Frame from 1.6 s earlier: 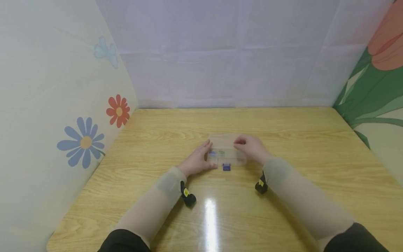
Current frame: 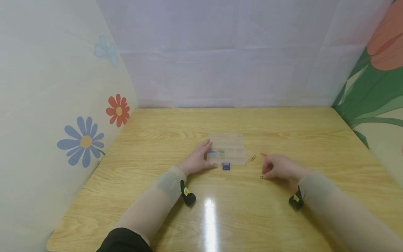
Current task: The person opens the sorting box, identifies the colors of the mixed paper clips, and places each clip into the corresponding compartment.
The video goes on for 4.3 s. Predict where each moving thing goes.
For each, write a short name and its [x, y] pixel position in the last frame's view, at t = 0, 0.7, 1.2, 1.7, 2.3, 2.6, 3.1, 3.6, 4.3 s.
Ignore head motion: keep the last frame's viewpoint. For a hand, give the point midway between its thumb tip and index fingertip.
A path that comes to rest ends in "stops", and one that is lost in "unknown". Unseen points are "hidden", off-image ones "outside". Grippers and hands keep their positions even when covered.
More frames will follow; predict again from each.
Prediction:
dark red paper clip: [263, 177] [262, 177] [249, 155] [231, 146] [229, 151] stops
right hand: [257, 175] [256, 176] [243, 155] [226, 147] [222, 149] [222, 148] [228, 147] [241, 144] [247, 156]

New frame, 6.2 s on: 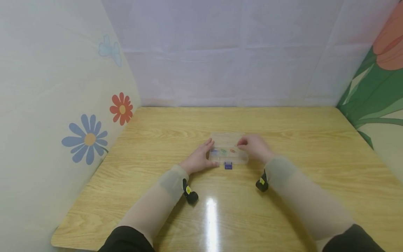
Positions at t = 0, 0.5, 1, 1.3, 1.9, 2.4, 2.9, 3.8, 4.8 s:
right hand: [231, 147] [225, 149] [226, 147] [228, 147] [236, 147] [244, 148] [254, 150] [265, 156] [266, 158]

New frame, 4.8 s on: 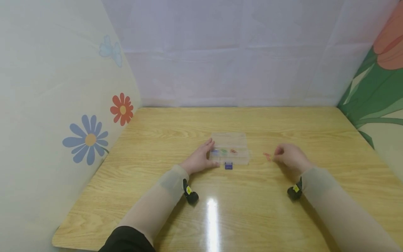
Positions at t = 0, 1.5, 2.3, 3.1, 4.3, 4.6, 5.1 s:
yellow paper clip: [273, 157] [241, 149] [242, 151] [242, 151] hidden hidden hidden
right hand: [267, 158] [234, 149] [237, 146] [256, 145] [270, 158] [270, 158] [268, 155]

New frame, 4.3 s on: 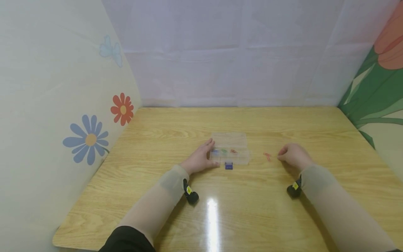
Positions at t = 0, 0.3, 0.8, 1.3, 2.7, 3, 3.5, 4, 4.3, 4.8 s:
yellow paper clip: [276, 157] [276, 157] [274, 156] [268, 147] [242, 149] [242, 150] [242, 151] [242, 151] hidden hidden
right hand: [271, 158] [271, 158] [269, 155] [263, 149] [236, 148] [235, 148] [236, 148] [241, 147] [244, 147] [250, 148]

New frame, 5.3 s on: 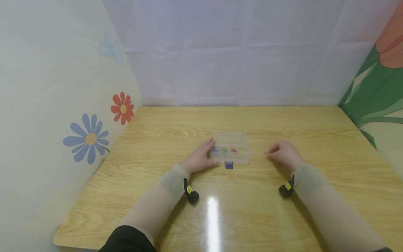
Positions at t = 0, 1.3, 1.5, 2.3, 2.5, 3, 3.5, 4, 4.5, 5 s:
pink paper clip: [269, 157] [268, 158] [266, 157] [248, 149] [242, 149] [232, 153] [232, 155] stops
right hand: [261, 155] [261, 160] [260, 157] [242, 148] [236, 149] [228, 153] [226, 155] [229, 153] [240, 148] [254, 148]

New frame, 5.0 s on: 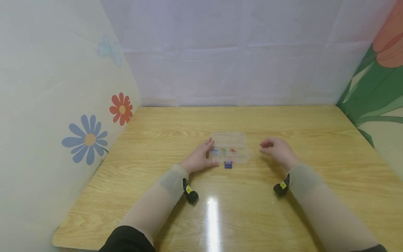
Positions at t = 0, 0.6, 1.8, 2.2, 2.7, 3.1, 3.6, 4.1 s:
pink paper clip: [266, 153] [265, 153] [258, 148] [249, 147] [233, 150] [231, 153] [233, 157] [233, 157]
right hand: [253, 148] [259, 153] [253, 150] [243, 148] [228, 151] [225, 153] [227, 152] [238, 150]

